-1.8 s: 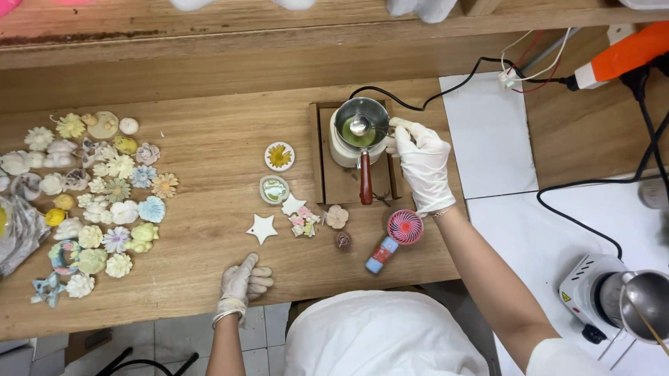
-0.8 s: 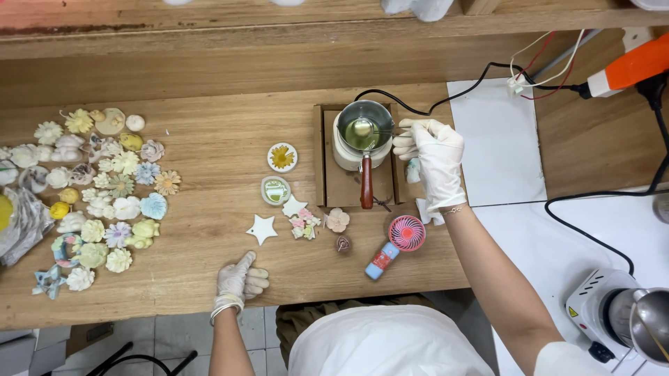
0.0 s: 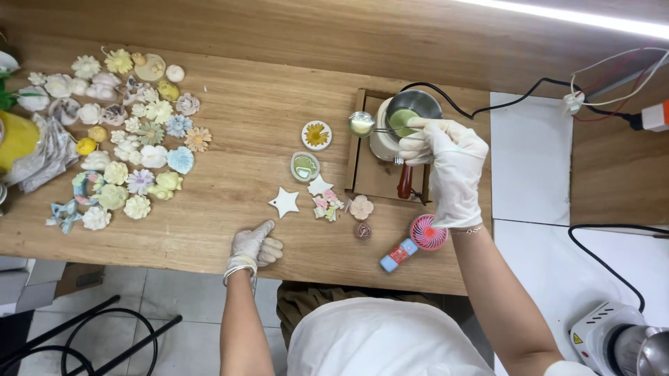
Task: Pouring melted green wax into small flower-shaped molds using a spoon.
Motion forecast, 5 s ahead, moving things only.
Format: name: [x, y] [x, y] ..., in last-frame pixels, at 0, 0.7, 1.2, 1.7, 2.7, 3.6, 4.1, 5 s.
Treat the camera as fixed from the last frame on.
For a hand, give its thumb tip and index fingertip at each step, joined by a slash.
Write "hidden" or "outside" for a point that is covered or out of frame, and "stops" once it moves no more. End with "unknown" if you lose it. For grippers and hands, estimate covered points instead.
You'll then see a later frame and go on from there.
small metal spoon: [369, 125] [314, 155] [312, 155] [310, 164] [419, 110] [402, 121] [406, 115] [316, 154]
left hand: [274, 222]/[263, 235] [274, 218]/[273, 232] [276, 218]/[276, 238] [274, 218]/[269, 235] [267, 213]/[274, 241] stops
right hand: [431, 122]/[415, 124] [344, 153]/[337, 151] [331, 169]/[327, 153] [328, 194]/[318, 174] [461, 125]/[455, 113] [448, 121]/[436, 121] [458, 116]/[445, 116] [362, 149]/[351, 147]

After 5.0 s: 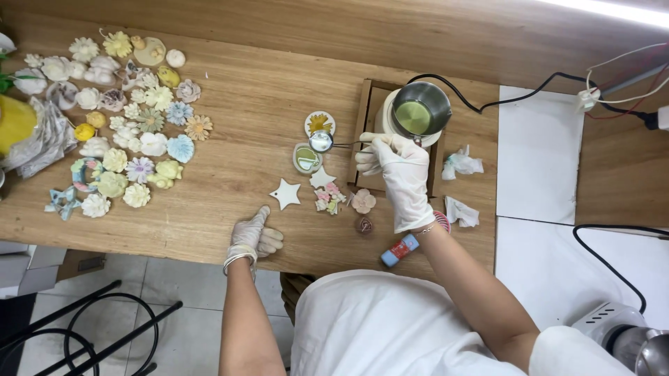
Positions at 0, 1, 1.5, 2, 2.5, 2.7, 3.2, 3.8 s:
small metal spoon: [328, 143] [316, 154] [313, 151] [328, 132] [427, 104] [421, 112] [417, 115] [415, 115]
right hand: [377, 140]/[364, 137] [336, 159]/[334, 149] [335, 177]/[321, 154] [357, 160]/[356, 139] [473, 116]/[464, 109] [463, 118]/[454, 111] [452, 122]/[446, 114] [464, 117]/[452, 118]

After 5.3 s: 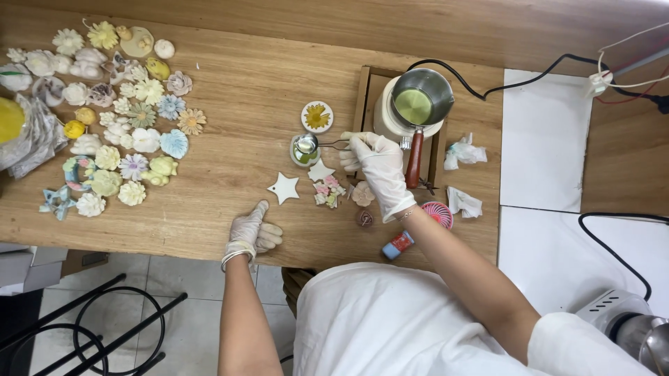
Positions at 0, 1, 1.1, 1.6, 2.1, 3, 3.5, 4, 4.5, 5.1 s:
small metal spoon: [313, 144] [317, 141] [317, 140] [311, 139] [421, 89] [420, 106] [416, 105] [417, 96] [370, 107] [311, 133]
left hand: [267, 198]/[275, 230] [266, 199]/[275, 230] [267, 199]/[276, 231] [266, 199]/[274, 226] [265, 197]/[273, 226] [267, 198]/[275, 225] [266, 198]/[274, 225] [266, 198]/[274, 224] [270, 200]/[275, 217] [281, 200]/[284, 220]
right hand: [354, 137]/[342, 138] [338, 161]/[333, 144] [337, 165]/[330, 146] [341, 166]/[337, 146] [474, 110]/[465, 98] [460, 109]/[451, 104] [468, 107]/[455, 106] [475, 97]/[461, 95] [431, 103]/[418, 103] [358, 125]/[345, 125]

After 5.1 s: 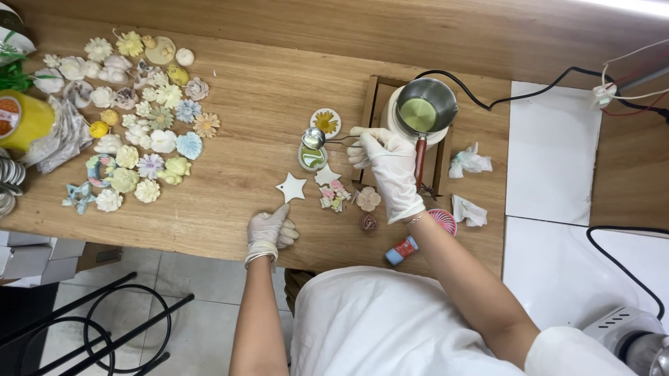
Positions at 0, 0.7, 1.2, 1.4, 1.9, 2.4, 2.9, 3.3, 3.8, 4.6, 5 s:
small metal spoon: [320, 139] [320, 152] [322, 148] [321, 153] [365, 115] [435, 110] [429, 117] [425, 118] [428, 116] [351, 132] [320, 149]
right hand: [365, 133]/[353, 132] [342, 159]/[340, 147] [341, 176]/[333, 157] [343, 187]/[330, 166] [419, 137]/[410, 124] [475, 120]/[468, 112] [465, 124]/[459, 117] [468, 123]/[458, 121] [483, 120]/[468, 122] [405, 127]/[393, 128] [358, 144]/[348, 145]

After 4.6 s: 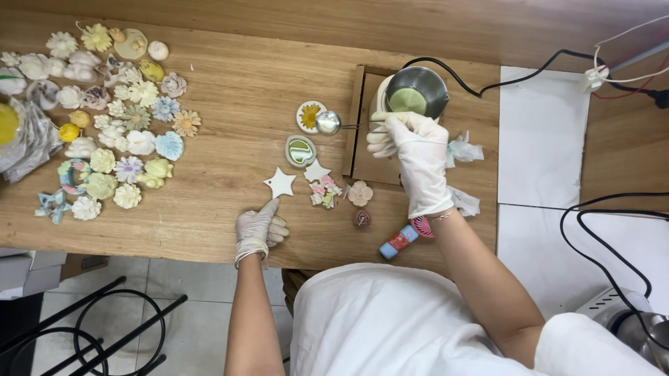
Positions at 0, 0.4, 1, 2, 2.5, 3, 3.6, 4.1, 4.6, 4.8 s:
small metal spoon: [336, 124] [305, 143] [306, 146] [418, 93] [424, 98] [418, 103] [419, 103] [419, 95] [373, 97] [349, 105]
right hand: [391, 116]/[379, 118] [344, 136]/[334, 138] [323, 163]/[321, 147] [479, 115]/[468, 104] [468, 99]/[458, 94] [460, 101]/[450, 99] [471, 100]/[458, 102] [479, 90]/[463, 94] [435, 88]/[420, 93] [406, 92]/[392, 96]

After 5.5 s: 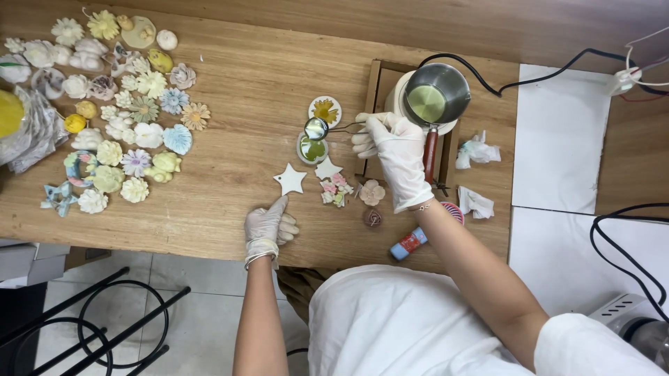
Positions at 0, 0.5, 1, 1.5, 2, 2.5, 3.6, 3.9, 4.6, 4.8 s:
small metal spoon: [323, 129] [321, 146] [319, 143] [324, 148] [443, 92] [448, 101] [445, 105] [443, 102] [343, 121] [326, 131]
right hand: [370, 117]/[358, 121] [347, 143]/[343, 139] [336, 160]/[329, 143] [346, 179]/[329, 158] [495, 131]/[491, 113] [485, 109]/[479, 100] [505, 110]/[491, 109] [510, 104]/[493, 103] [403, 112]/[388, 112] [377, 123]/[363, 123]

